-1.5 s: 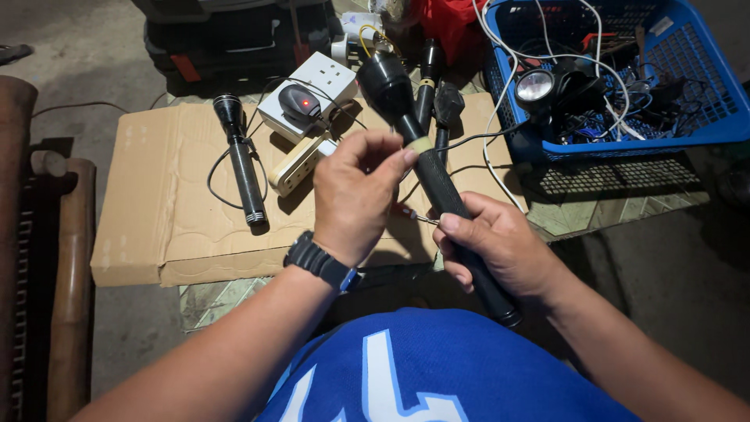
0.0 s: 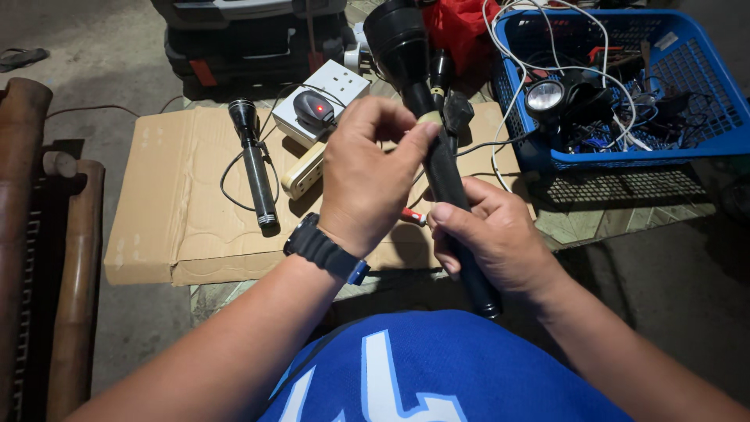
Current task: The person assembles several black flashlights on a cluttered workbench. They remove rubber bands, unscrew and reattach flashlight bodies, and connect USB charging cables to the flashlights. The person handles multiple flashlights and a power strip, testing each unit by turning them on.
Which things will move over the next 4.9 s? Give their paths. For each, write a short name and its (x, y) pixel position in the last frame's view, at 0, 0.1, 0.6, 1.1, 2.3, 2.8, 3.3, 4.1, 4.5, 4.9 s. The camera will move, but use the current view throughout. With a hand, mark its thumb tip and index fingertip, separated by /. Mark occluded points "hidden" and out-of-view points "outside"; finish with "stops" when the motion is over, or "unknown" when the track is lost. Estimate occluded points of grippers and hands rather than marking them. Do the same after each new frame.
long black flashlight with beige band: (443, 171) (442, 172) (444, 182) (449, 188) (460, 205) (475, 223) (465, 215) (474, 227) (498, 264) (509, 274)
left hand: (433, 123)/(412, 123) (422, 128)/(406, 133) (404, 128)/(442, 141) (414, 144)/(435, 160) (433, 171)/(431, 184) (452, 196)/(448, 201) (444, 190)/(440, 187) (454, 199)/(441, 198) (442, 102)/(422, 98) (444, 120)/(422, 119)
right hand: (437, 208)/(434, 215) (435, 207)/(434, 213) (468, 195)/(427, 215) (462, 195)/(431, 217) (451, 205)/(447, 204) (468, 226)/(463, 225) (457, 218)/(449, 217) (463, 230)/(460, 228) (482, 262)/(487, 262) (493, 278)/(512, 264)

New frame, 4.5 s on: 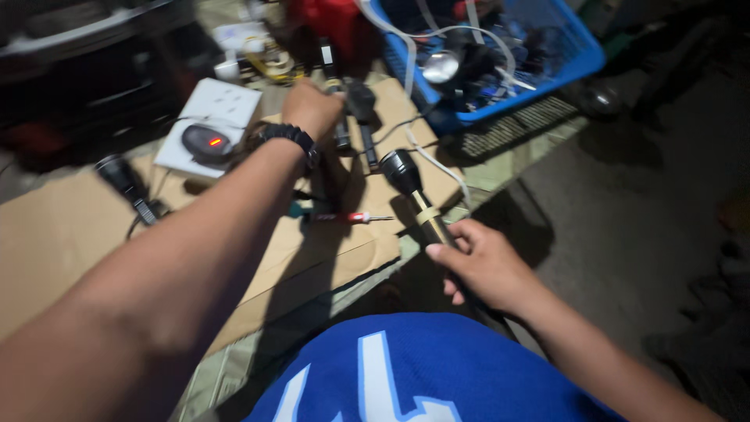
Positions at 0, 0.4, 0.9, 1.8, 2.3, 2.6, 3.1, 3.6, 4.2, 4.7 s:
long black flashlight with beige band: (446, 244) (457, 248) (439, 228) (420, 232) (411, 231) (390, 206) (365, 178) (363, 180) (351, 182) (351, 208)
shorter black flashlight with gold ring: (336, 98) (341, 95) (329, 72) (245, 163) (221, 179) (231, 164) (205, 173) (231, 181) (237, 230) (260, 233)
left hand: (340, 95)/(319, 95) (349, 111)/(327, 115) (309, 77)/(323, 93) (257, 130)/(303, 131) (258, 129)/(290, 130) (244, 116)/(291, 118) (215, 87)/(297, 87) (235, 121)/(292, 129) (252, 178)/(291, 177) (280, 182)/(312, 189)
right hand: (431, 249)/(435, 244) (446, 257)/(458, 236) (431, 243)/(433, 216) (414, 245)/(416, 224) (401, 238)/(399, 228) (382, 217)/(388, 191) (356, 195)/(365, 167) (360, 200)/(370, 170) (353, 197)/(353, 177) (322, 187)/(313, 172)

